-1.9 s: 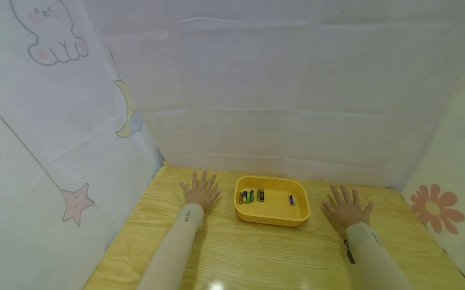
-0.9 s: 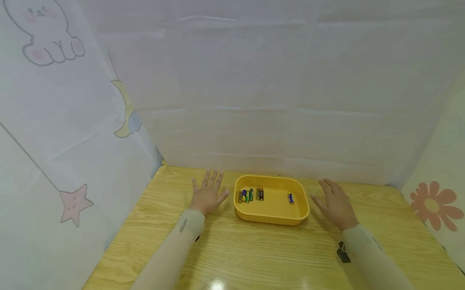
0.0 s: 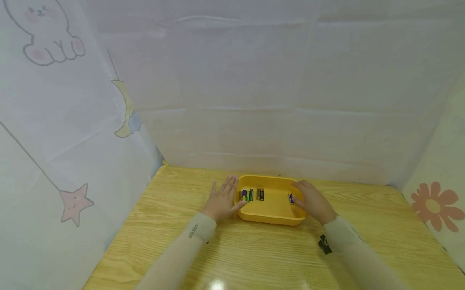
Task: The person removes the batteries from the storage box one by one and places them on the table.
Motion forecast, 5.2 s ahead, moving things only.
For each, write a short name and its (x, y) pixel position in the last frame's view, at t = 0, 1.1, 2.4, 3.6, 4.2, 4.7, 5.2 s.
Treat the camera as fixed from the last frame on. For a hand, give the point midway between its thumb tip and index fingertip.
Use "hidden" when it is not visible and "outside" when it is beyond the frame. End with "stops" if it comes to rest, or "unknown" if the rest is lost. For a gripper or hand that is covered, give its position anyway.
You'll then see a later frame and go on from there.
blue battery with yellow tip: (291, 199) hidden (287, 200) (281, 199) (276, 201) (268, 207) (259, 214)
right hand: (297, 192) (294, 199) (292, 202) (285, 200) (280, 202) (272, 208) (262, 214)

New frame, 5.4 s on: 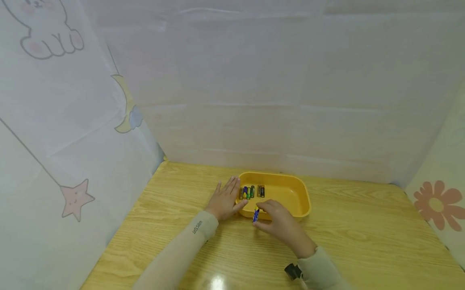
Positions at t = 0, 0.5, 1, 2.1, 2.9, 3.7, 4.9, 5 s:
blue battery with yellow tip: (256, 215) (250, 224) (245, 227) (240, 230) stops
right hand: (259, 216) (253, 226) (246, 229) (242, 235) (241, 233) (242, 233) (257, 217) (259, 213)

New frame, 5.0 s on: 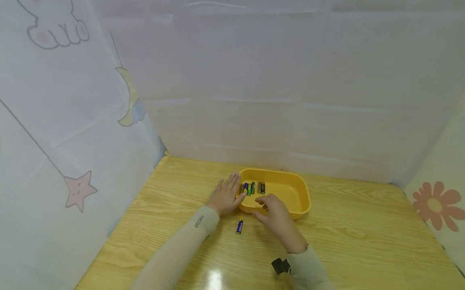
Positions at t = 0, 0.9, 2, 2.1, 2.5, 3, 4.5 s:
right hand: (259, 209) (271, 191) stops

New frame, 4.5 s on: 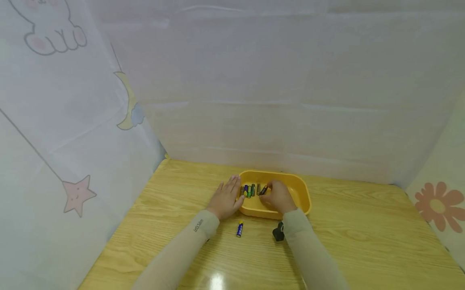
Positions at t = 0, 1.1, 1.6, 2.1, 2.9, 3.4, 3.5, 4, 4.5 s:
black battery with copper tip: (264, 190) (263, 194) (260, 197) (258, 204) (252, 218) (250, 224) (250, 225) (247, 227) (246, 228)
right hand: (269, 193) (269, 196) (266, 199) (264, 206) (258, 221) (256, 227) (255, 228) (252, 231) (251, 232)

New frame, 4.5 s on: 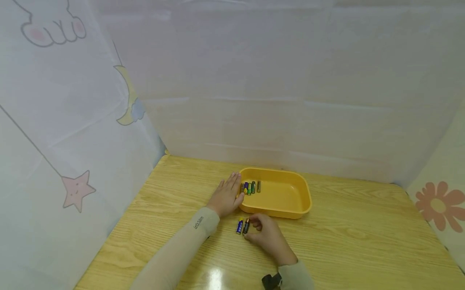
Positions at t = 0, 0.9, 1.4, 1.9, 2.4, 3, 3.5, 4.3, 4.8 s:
right hand: (251, 229) (251, 230) (251, 230) (251, 229) (254, 224) (262, 216) (268, 199) (266, 187) (265, 186)

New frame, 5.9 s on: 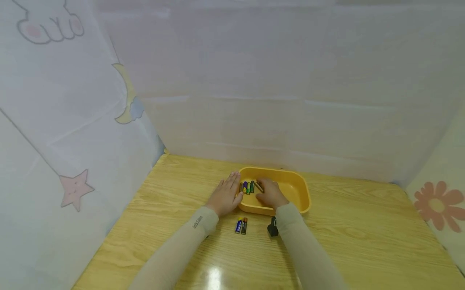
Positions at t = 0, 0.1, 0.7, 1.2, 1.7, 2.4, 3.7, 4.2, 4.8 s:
gold battery: (259, 187) (260, 187) (259, 187) (259, 188) (259, 188) (259, 188) (258, 193) (258, 199) (256, 209)
right hand: (262, 188) (262, 188) (264, 189) (263, 192) (263, 191) (263, 191) (263, 194) (263, 199) (261, 211)

